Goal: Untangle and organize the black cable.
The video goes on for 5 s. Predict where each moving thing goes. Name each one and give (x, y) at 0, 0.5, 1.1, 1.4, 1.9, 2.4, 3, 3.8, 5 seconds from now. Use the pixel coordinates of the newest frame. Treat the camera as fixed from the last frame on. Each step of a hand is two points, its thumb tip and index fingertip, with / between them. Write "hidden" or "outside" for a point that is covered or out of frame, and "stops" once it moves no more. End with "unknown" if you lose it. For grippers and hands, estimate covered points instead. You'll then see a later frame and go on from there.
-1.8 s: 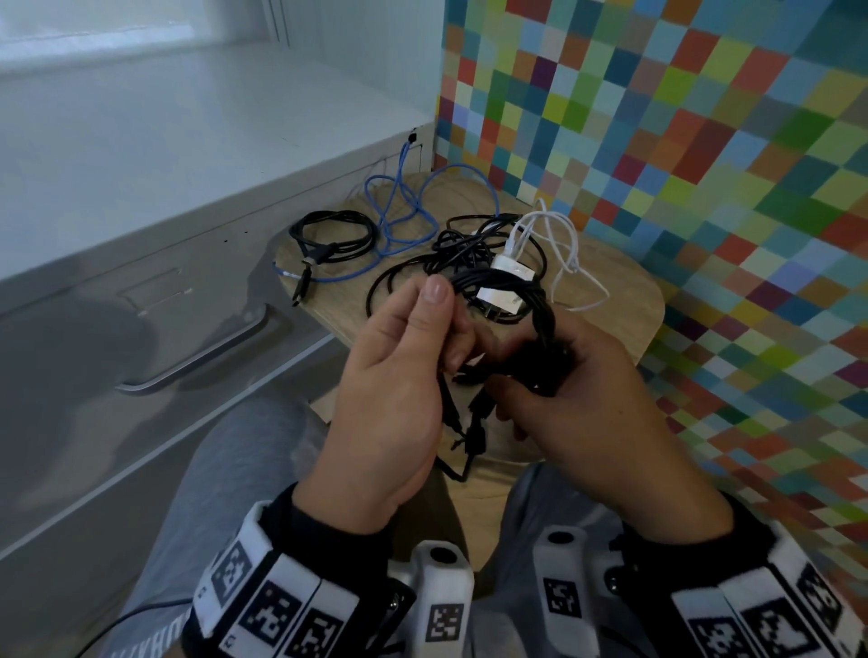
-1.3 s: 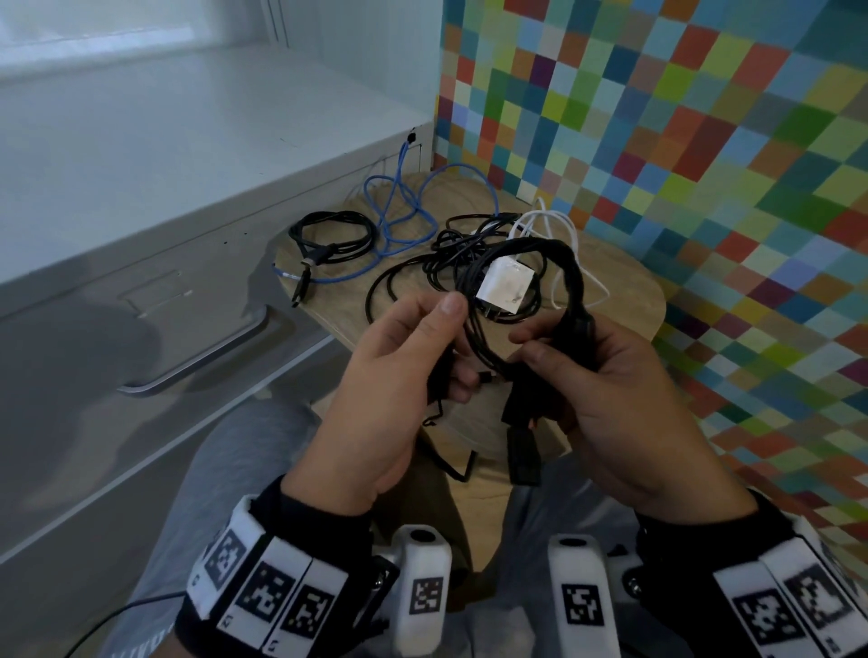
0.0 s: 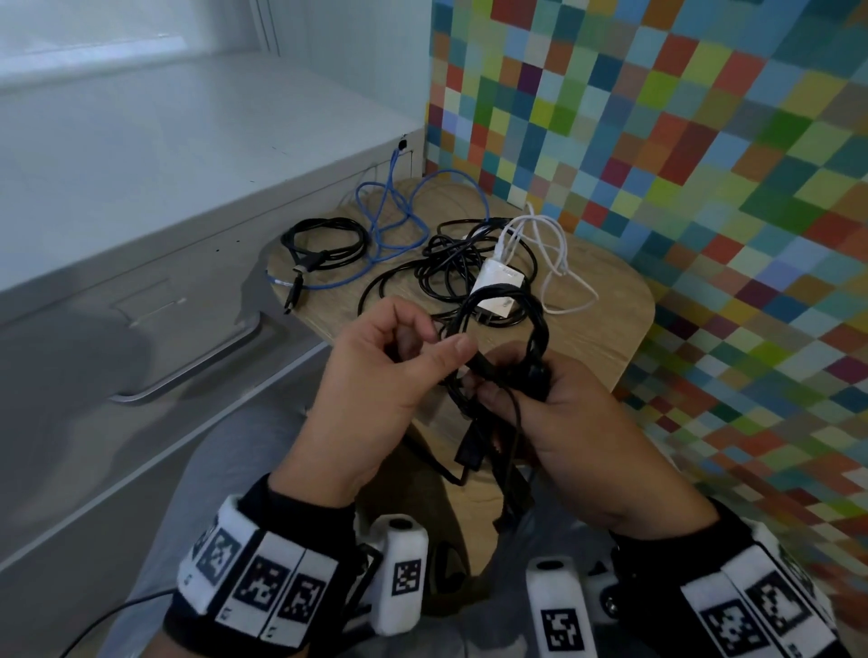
black coiled cable with red-marked connector: (498, 347) (472, 343) (463, 344) (485, 328) (493, 326) (477, 320) (479, 327) (517, 351) (497, 333)
left hand: (473, 339)/(437, 341) (458, 332)/(468, 318) (431, 323)/(454, 316) (450, 381)/(470, 331) (458, 366)/(470, 335) (449, 351)/(455, 330) (456, 347)/(466, 324) (473, 358)/(480, 307) (428, 317)/(430, 314)
right hand: (473, 378)/(470, 386) (471, 381)/(459, 380) (478, 393)/(486, 378) (513, 374)/(504, 358) (522, 361)/(513, 339) (511, 367)/(489, 331) (512, 382)/(507, 331) (530, 353)/(527, 313) (519, 374)/(502, 307)

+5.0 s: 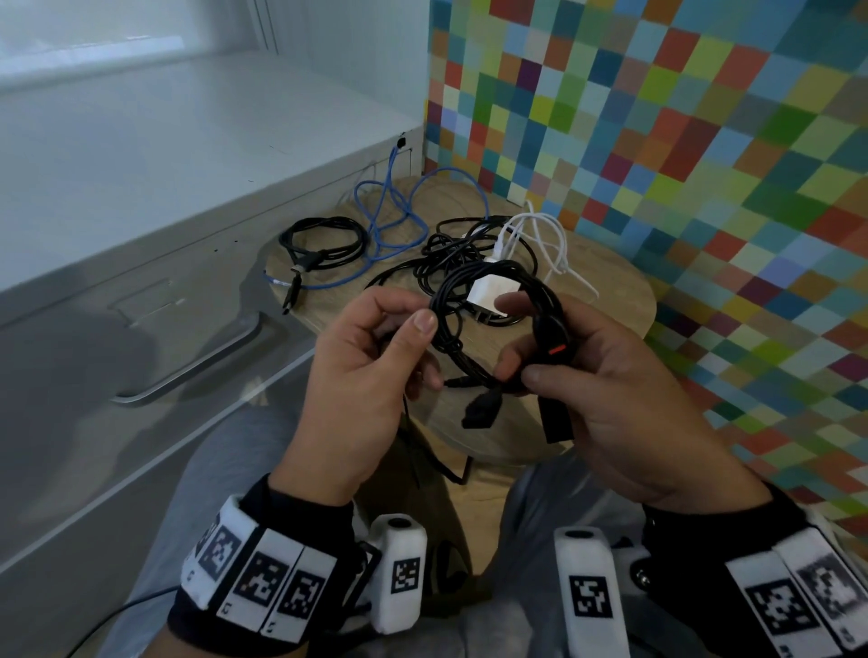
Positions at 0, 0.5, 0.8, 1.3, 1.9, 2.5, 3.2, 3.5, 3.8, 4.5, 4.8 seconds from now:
black coiled cable with red-marked connector: (496, 332) (493, 330) (474, 316) (544, 281) (527, 295) (464, 307) (456, 332) (476, 317) (494, 313) (511, 312) (484, 324)
left hand: (426, 317)/(428, 313) (423, 311)/(423, 304) (401, 298)/(403, 299) (443, 347)/(455, 340) (500, 385)/(494, 316) (484, 350)/(464, 331) (463, 346)/(459, 340) (461, 354)/(457, 331) (464, 360)/(472, 316) (462, 349)/(472, 313) (479, 334)/(482, 328)
right hand: (519, 373)/(501, 306) (505, 380)/(501, 324) (505, 368)/(499, 320) (557, 321)/(561, 299) (525, 341)/(528, 315) (471, 375)/(472, 339) (472, 383)/(479, 351) (504, 373)/(502, 350) (515, 367)/(512, 345) (522, 351)/(520, 323) (513, 349)/(505, 338)

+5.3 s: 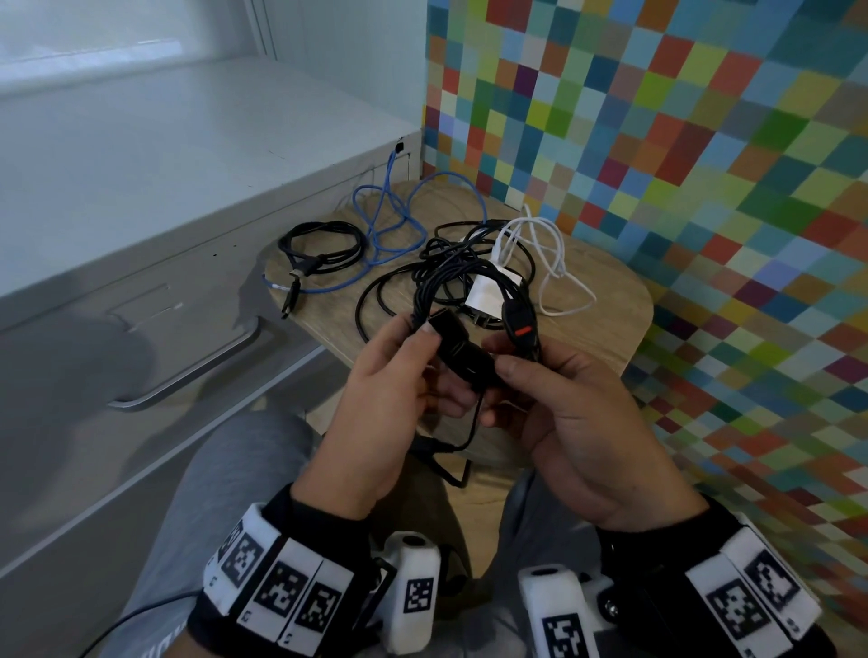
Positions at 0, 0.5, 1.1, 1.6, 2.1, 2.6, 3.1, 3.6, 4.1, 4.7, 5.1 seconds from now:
black coiled cable with red-marked connector: (475, 328) (478, 328) (481, 332) (497, 338) (503, 341) (472, 337) (472, 338) (478, 346) (482, 341) (476, 343) (460, 348)
left hand: (428, 329)/(456, 330) (467, 348)/(466, 318) (437, 339)/(464, 302) (454, 342)/(476, 298) (469, 364)/(475, 296) (440, 344)/(445, 300) (447, 347)/(442, 299) (458, 356)/(459, 307) (440, 349)/(446, 300) (451, 342)/(449, 299) (444, 341)/(434, 283)
right hand: (502, 366)/(482, 350) (503, 365)/(480, 343) (499, 369)/(483, 345) (503, 363)/(490, 342) (503, 367)/(494, 337) (532, 331)/(493, 317) (491, 376)/(486, 330) (498, 364)/(485, 323) (490, 361)/(483, 329) (504, 344)/(491, 302) (512, 353)/(481, 308)

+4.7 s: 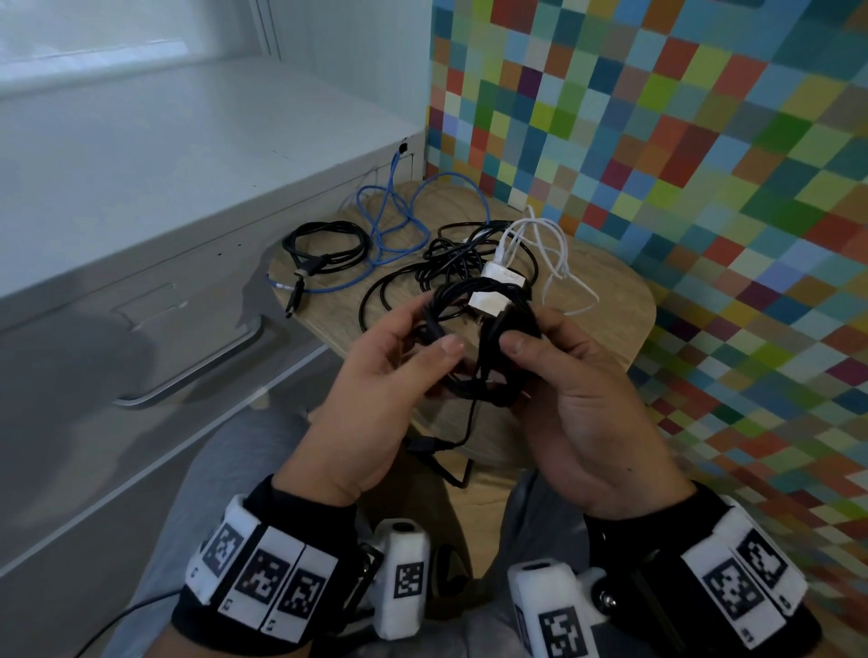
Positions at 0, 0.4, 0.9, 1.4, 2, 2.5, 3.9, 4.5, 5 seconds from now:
black coiled cable with red-marked connector: (480, 343) (464, 348) (475, 337) (489, 334) (512, 308) (514, 317) (454, 319) (354, 259) (360, 252)
left hand: (456, 342)/(453, 299) (448, 341)/(438, 283) (478, 374)/(442, 283) (485, 382)/(431, 267) (447, 343)/(465, 321) (458, 365)/(453, 332) (416, 325)/(440, 316) (327, 256)/(316, 253) (335, 249)/(333, 247)
right hand: (509, 344)/(495, 302) (516, 353)/(485, 308) (489, 370)/(490, 320) (501, 345)/(499, 339) (541, 309)/(515, 303) (553, 312)/(543, 306) (495, 326)/(485, 316) (396, 265)/(401, 254) (410, 257)/(396, 245)

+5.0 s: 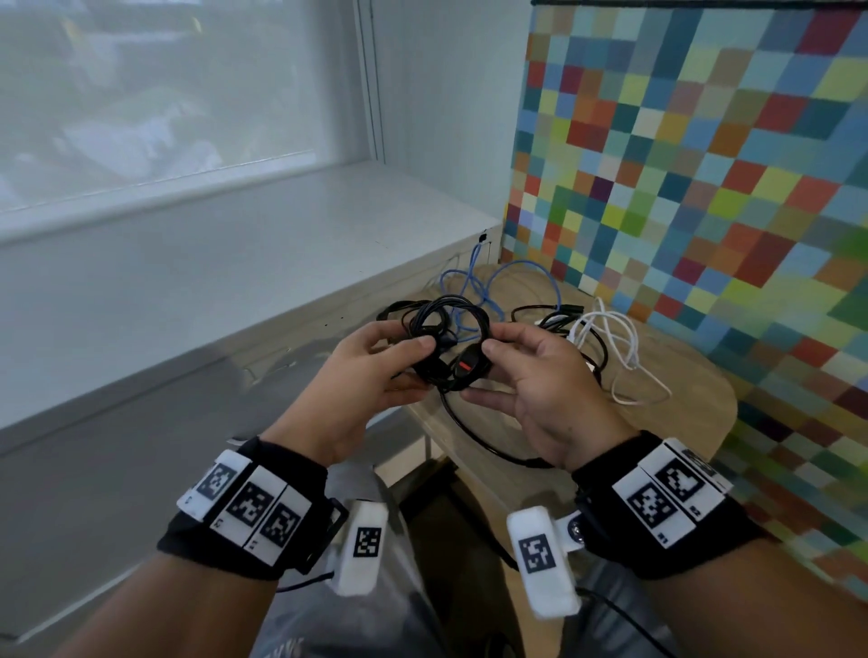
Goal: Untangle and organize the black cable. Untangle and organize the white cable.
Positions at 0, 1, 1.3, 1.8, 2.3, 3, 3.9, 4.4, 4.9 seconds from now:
black coiled cable with red-marked connector: (449, 342) (419, 302) (413, 296) (410, 317) stops
white cable with charger plug: (605, 342) (605, 342) (605, 342) (605, 342) (605, 342) (597, 343) (598, 381) (588, 370) (639, 395)
left hand: (428, 337)/(424, 332) (395, 303)/(405, 297) (387, 301)/(400, 284) (379, 294)/(363, 272) (483, 307)/(489, 311) (544, 352)/(550, 353) (559, 423)/(578, 438) (498, 405)/(524, 408) (544, 394)/(582, 420)
right hand: (489, 345)/(478, 334) (443, 310)/(453, 294) (440, 307)/(448, 294) (434, 315)/(445, 294) (585, 315)/(575, 304) (553, 394)/(557, 342) (674, 402)/(661, 389) (616, 370)/(626, 346) (703, 425)/(739, 438)

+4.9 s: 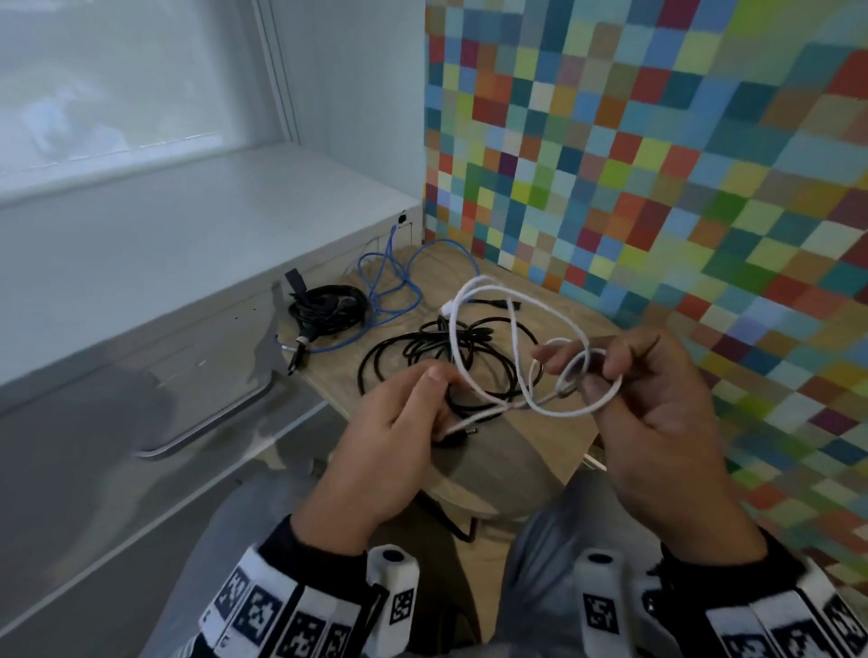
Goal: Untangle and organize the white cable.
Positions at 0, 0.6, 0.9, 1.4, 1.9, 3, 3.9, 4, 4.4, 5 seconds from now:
white cable with charger plug: (522, 355) (598, 442) (562, 434) (480, 434) (479, 405) (459, 454) (469, 443) (469, 442) (523, 463) (522, 410)
left hand: (438, 364)/(479, 386) (488, 371)/(512, 411) (387, 336)/(415, 351) (430, 382)/(399, 307) (473, 404)/(491, 410) (459, 406)/(447, 435) (428, 407)/(431, 392) (420, 382)/(412, 398) (436, 437)/(417, 423) (535, 487)/(539, 486)
right hand: (586, 378)/(606, 385) (571, 443)/(593, 423) (603, 415)/(593, 425) (540, 430)/(522, 401) (519, 408)/(508, 419) (515, 425)/(503, 422) (580, 391)/(570, 392) (581, 391)/(571, 394) (659, 360)/(650, 342) (588, 376)/(559, 273)

